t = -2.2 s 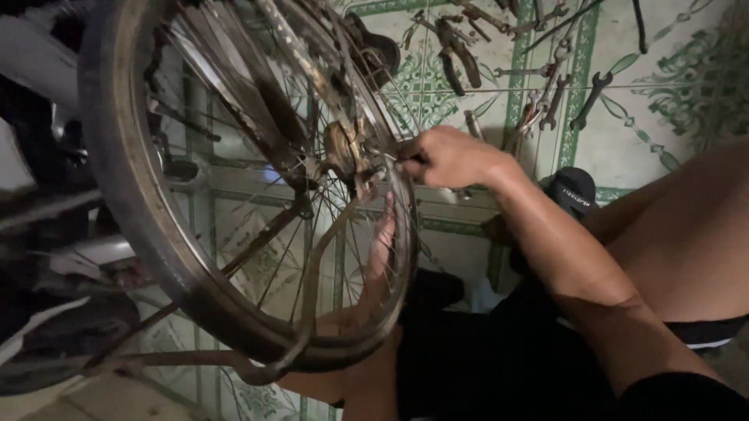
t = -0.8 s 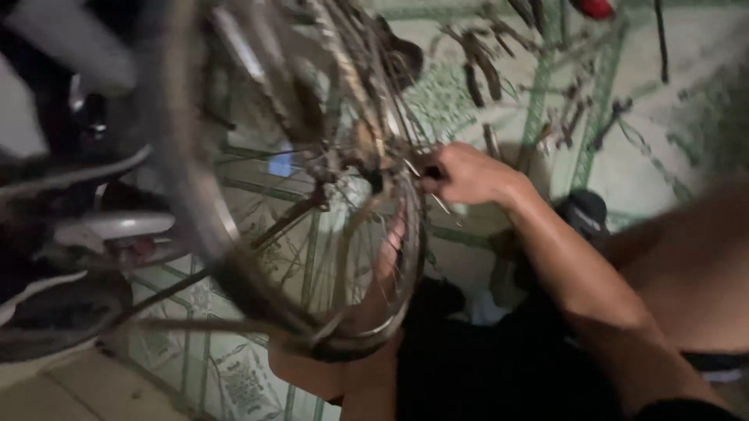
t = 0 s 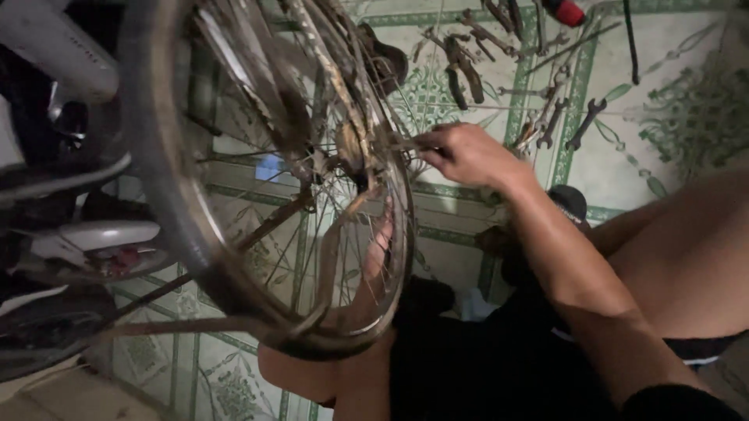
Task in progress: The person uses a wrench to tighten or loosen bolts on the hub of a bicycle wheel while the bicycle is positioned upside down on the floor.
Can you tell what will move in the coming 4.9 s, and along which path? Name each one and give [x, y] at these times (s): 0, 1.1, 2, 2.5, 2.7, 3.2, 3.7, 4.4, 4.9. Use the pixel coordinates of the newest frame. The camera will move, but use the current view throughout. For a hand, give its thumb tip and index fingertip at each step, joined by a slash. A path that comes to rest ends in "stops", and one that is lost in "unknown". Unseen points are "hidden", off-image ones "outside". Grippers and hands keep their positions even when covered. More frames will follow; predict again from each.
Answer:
metal open-end wrench: [418, 146] [410, 163] [418, 150] [412, 151] [410, 159] [427, 162] [418, 141] [422, 153] [425, 145]
left hand: [380, 234]/[395, 220] [393, 211]/[418, 213] [398, 213]/[410, 208] [402, 215]/[414, 201] [400, 212]/[411, 203] [388, 217]/[398, 207] [403, 228]/[413, 222] [412, 227]/[420, 209] [393, 214]/[409, 202]
right hand: [422, 155]/[413, 141] [411, 176]/[411, 168] [419, 157]/[410, 147] [417, 160]/[409, 152] [417, 169]/[412, 161] [428, 175]/[428, 177] [419, 151]/[412, 141] [421, 166]/[423, 160] [429, 158]/[424, 154]

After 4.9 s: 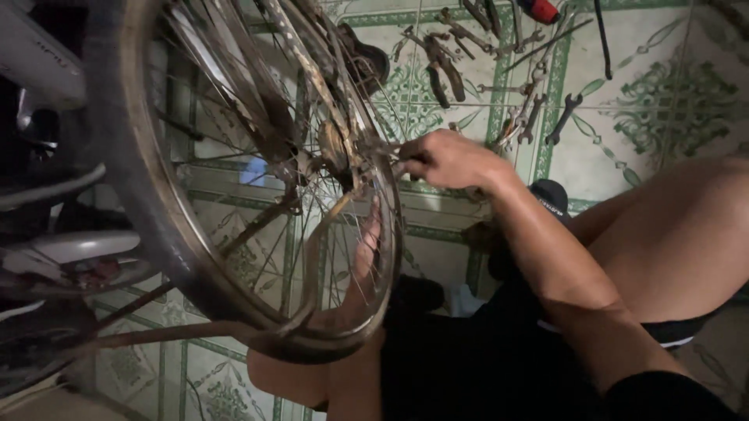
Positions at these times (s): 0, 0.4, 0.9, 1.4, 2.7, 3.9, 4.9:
metal open-end wrench: [401, 153] [395, 150] [394, 155] [396, 161] [398, 152] [394, 154] [388, 167]
right hand: [406, 166]/[401, 162] [393, 161]/[391, 148] [394, 166]/[394, 157] [395, 172]/[392, 162] [392, 163]/[385, 148] [392, 164]/[387, 154] [393, 180]/[391, 177]

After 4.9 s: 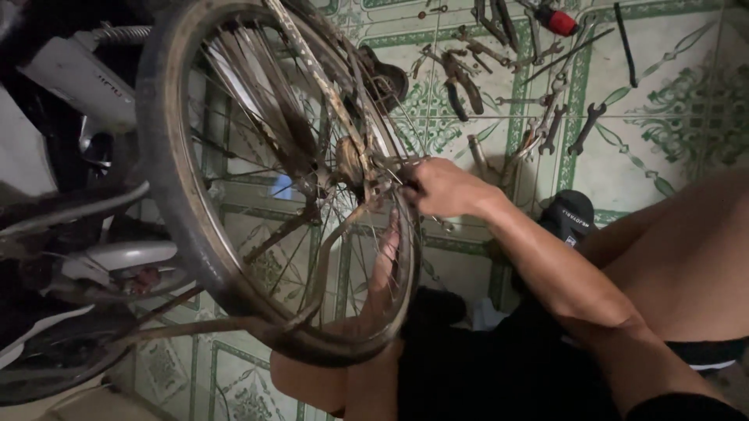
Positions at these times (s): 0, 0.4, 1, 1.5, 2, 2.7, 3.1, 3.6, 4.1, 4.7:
metal open-end wrench: [405, 181] [421, 171] [411, 167] [407, 168] [407, 187] [424, 172] [411, 166] [409, 166] [411, 171] [408, 197]
left hand: [393, 241]/[407, 231] [401, 265]/[398, 219] [401, 236]/[412, 226] [403, 234]/[412, 225] [402, 240]/[401, 216] [397, 234]/[406, 226] [398, 235]/[414, 228] [401, 237]/[416, 233] [405, 237]/[416, 224] [395, 230]/[413, 223]
right hand: [410, 194]/[408, 191] [417, 185]/[408, 179] [417, 172]/[409, 165] [411, 179]/[410, 172] [421, 206]/[421, 195] [425, 190]/[409, 175] [424, 173]/[410, 165] [422, 173]/[409, 169] [412, 181]/[405, 162] [414, 207]/[410, 202]

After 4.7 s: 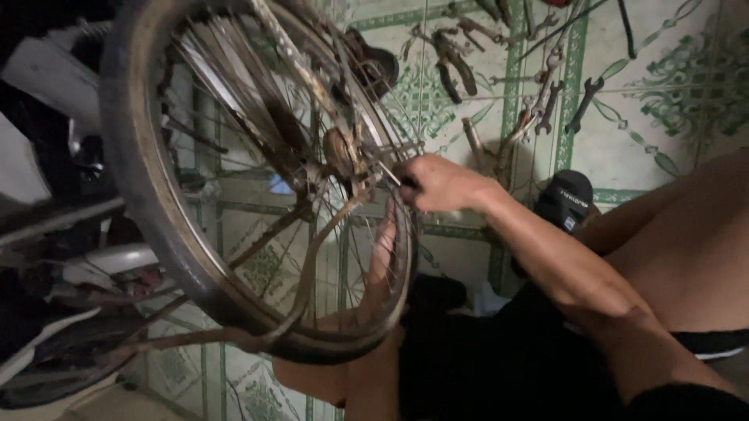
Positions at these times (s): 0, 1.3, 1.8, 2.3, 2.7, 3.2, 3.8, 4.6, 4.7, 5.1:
metal open-end wrench: [400, 180] [396, 152] [419, 160] [420, 154] [404, 153] [418, 168] [406, 173] [410, 152] [410, 152] [394, 165]
left hand: [390, 214]/[408, 206] [393, 220]/[407, 214] [419, 218]/[424, 190] [384, 214]/[403, 211] [408, 238]/[411, 219] [360, 233]/[378, 220] [379, 215]/[401, 211] [401, 218]/[416, 222] [394, 217]/[417, 222] [386, 212]/[404, 204]
right hand: [407, 190]/[403, 185] [413, 162]/[400, 153] [424, 174]/[413, 162] [424, 166]/[408, 158] [416, 165]/[409, 157] [416, 180]/[419, 171] [408, 184]/[402, 178] [417, 162]/[410, 152] [418, 164]/[418, 156] [397, 174]/[394, 167]

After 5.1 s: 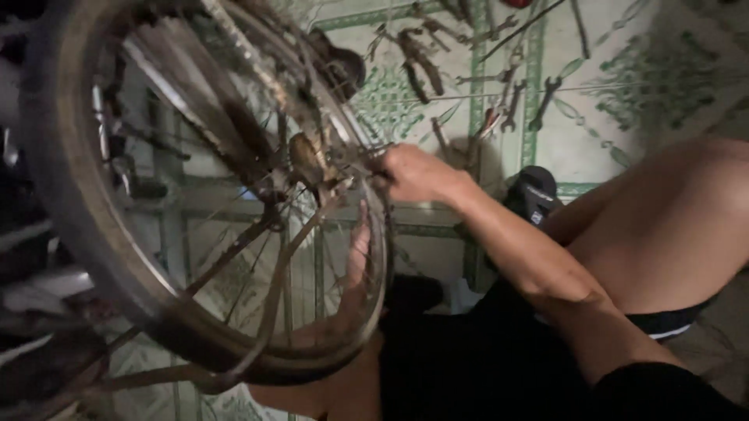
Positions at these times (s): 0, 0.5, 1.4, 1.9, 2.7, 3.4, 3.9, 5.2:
metal open-end wrench: [374, 171] [381, 177] [384, 144] [384, 168] [399, 160] [386, 153] [383, 161] [402, 166]
left hand: [368, 218]/[387, 209] [372, 218]/[387, 203] [379, 229]/[394, 218] [376, 223]/[390, 214] [376, 214]/[394, 215] [382, 232]/[397, 233] [388, 243]/[399, 246] [352, 212]/[363, 203]
right hand: [378, 180]/[375, 173] [386, 188]/[378, 180] [400, 146]/[394, 147] [389, 176]/[381, 169] [397, 178]/[390, 170] [402, 161]/[402, 162] [398, 167]/[393, 164] [397, 181]/[390, 170]

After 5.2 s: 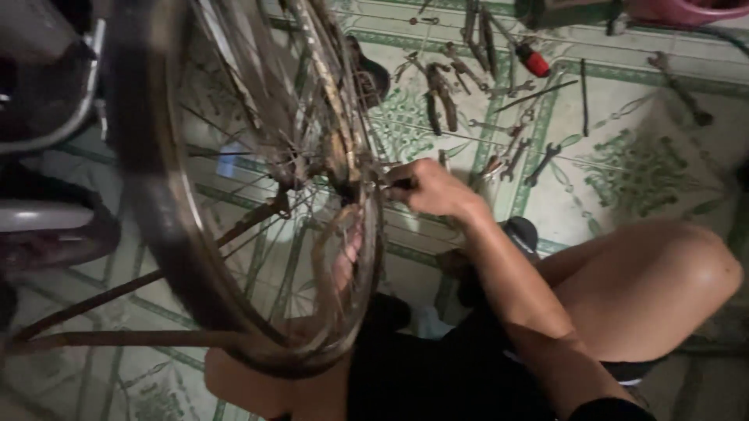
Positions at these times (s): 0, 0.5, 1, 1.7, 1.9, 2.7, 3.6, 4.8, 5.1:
metal open-end wrench: [397, 182] [385, 165] [388, 160] [381, 163] [383, 170] [392, 172] [383, 187] [400, 177] [388, 170]
left hand: [334, 218]/[346, 211] [348, 241]/[364, 234] [360, 236]/[374, 234] [362, 230]/[377, 229] [360, 228]/[377, 231] [357, 239]/[363, 219] [359, 239]/[370, 226] stops
right hand: [390, 196]/[384, 184] [391, 175]/[379, 163] [390, 165]/[375, 159] [381, 170]/[376, 160] [378, 173]/[369, 157] [399, 184]/[388, 171] [387, 197]/[387, 195] [406, 194]/[396, 186] [400, 181]/[394, 174]

